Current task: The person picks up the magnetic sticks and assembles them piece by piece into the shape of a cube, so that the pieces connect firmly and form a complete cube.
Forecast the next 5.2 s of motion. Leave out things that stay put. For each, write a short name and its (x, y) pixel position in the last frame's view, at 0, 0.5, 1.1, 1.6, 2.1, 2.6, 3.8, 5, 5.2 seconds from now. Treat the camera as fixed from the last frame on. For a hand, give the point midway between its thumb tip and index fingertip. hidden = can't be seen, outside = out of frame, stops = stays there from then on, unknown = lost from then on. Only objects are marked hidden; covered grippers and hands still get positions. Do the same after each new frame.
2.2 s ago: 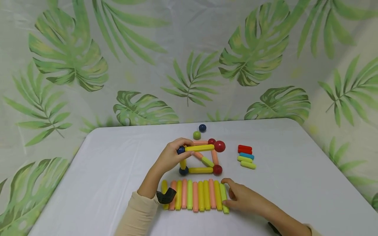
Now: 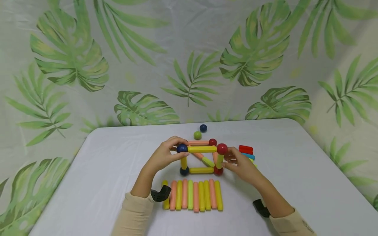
short light green stick: (249, 165) (249, 165) (249, 169) (233, 173) (210, 171) (210, 166) stops
long yellow stick: (166, 195) (166, 195) (167, 199) (160, 196) (160, 196) (160, 196) (180, 177) (195, 164) (196, 166)
left hand: (191, 149) (169, 165) (172, 189) (169, 189) (168, 188) (169, 189) (187, 174) (198, 162) (200, 161)
right hand: (224, 158) (250, 162) (250, 170) (235, 174) (213, 173) (213, 168) (216, 167) stops

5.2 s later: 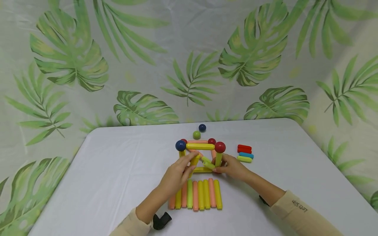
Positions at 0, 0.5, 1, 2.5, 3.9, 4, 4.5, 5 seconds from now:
magnetic stick cube frame: (200, 156) (200, 156) (200, 156) (201, 157) (199, 157) (199, 157) (191, 151) (187, 151)
long light green stick: (219, 159) (219, 159) (219, 159) (219, 156) (215, 162) (216, 162) (196, 164) (183, 166)
short light green stick: (209, 165) (210, 166) (209, 166) (209, 165) (206, 164) (207, 164) (192, 162) hidden
long yellow stick: (194, 164) (197, 160) (196, 161) (196, 158) (196, 157) (197, 159) (184, 150) hidden
left hand: (199, 160) (199, 159) (198, 160) (189, 149) (199, 148) (201, 148) (185, 140) (189, 151)
right hand: (215, 165) (215, 166) (211, 163) (206, 159) (215, 158) (212, 159) (203, 162) (196, 165)

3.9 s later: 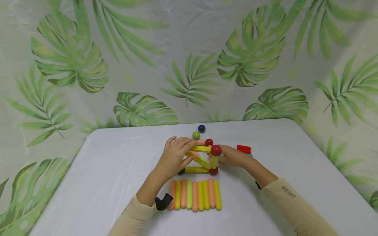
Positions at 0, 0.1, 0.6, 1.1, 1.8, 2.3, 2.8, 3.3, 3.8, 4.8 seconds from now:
magnetic stick cube frame: (198, 158) (198, 158) (190, 152) (186, 151) stops
long light green stick: (214, 162) (215, 162) (196, 164) (182, 167) (174, 163) stops
short light green stick: (206, 165) (206, 165) (191, 162) hidden hidden hidden hidden hidden hidden hidden
long yellow stick: (196, 158) (196, 159) (183, 151) hidden hidden hidden hidden hidden hidden hidden
long yellow stick: (217, 195) (217, 195) (217, 195) (217, 195) (217, 195) (221, 197) (205, 156) (187, 148) stops
light green magnetic ball: (196, 136) (196, 136) (196, 136) (196, 136) (196, 136) (196, 136) (196, 136) (196, 136) (196, 136) (234, 164)
left hand: (198, 149) (200, 149) (184, 141) (188, 152) (180, 148) (177, 148) (177, 148) (178, 147) (182, 149) (181, 150)
right hand: (214, 158) (211, 160) (202, 162) (196, 165) (206, 164) (216, 184) (202, 157) (186, 149) (216, 144) (234, 161)

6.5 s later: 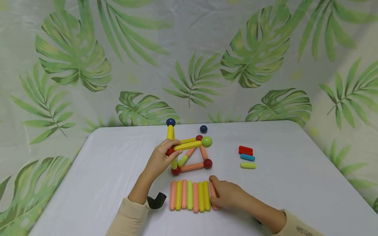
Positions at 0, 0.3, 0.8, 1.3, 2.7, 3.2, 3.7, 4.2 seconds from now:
long pink stick: (213, 194) (214, 183) (209, 155) stops
short light green stick: (248, 165) (248, 165) (248, 165) (248, 165) hidden (247, 165) (244, 168) (209, 166)
long pink stick: (173, 195) (173, 195) (173, 195) (173, 195) (173, 195) (173, 195) (169, 194) (167, 187)
left hand: (184, 148) (184, 148) (184, 148) (185, 148) (180, 144) (171, 172) (174, 192) (171, 187)
right hand: (211, 189) (212, 176) (211, 153) (207, 150) (227, 149) (246, 166) (245, 169) (212, 168)

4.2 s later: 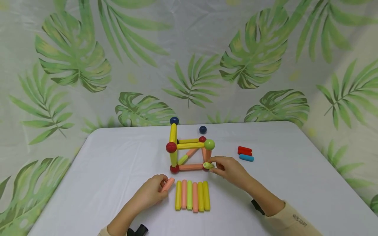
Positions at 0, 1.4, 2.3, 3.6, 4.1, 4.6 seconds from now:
short light green stick: (209, 166) (200, 165) stops
long pink stick: (167, 187) (170, 186) (188, 164) (187, 163) (186, 164) (185, 158)
left hand: (170, 187) (174, 185) (190, 166) (189, 163) (177, 155) (182, 155)

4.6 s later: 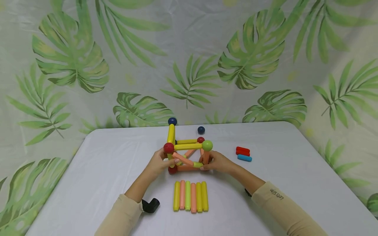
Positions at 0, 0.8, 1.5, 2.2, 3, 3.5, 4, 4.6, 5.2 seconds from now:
magnetic stick cube frame: (187, 151) (187, 151) (187, 151) (184, 143) (180, 143) stops
long light green stick: (171, 160) (171, 160) (172, 161) (165, 144) (161, 135) (162, 131) stops
long yellow stick: (188, 146) (188, 147) (188, 147) (176, 139) (165, 133) hidden hidden hidden (161, 133)
light green magnetic ball: (207, 146) (207, 146) (207, 146) (191, 148) (174, 149) (163, 147) stops
long pink stick: (206, 158) (206, 158) (205, 158) (191, 161) (174, 163) (166, 159) stops
short light green stick: (198, 165) (197, 163) (198, 164) (185, 160) hidden hidden hidden hidden hidden
long pink stick: (183, 159) (184, 156) (183, 156) (174, 147) hidden hidden hidden hidden hidden
long yellow stick: (204, 196) (204, 196) (204, 196) (204, 196) (204, 196) (204, 196) (208, 195) (184, 147) (182, 145)
left hand: (180, 156) (181, 153) (175, 146) (166, 130) (181, 148) (171, 146) (171, 145) (170, 145) (177, 147)
right hand: (203, 164) (201, 164) (205, 166) (199, 162) (200, 161) (201, 173) (205, 185) (185, 147) (183, 146)

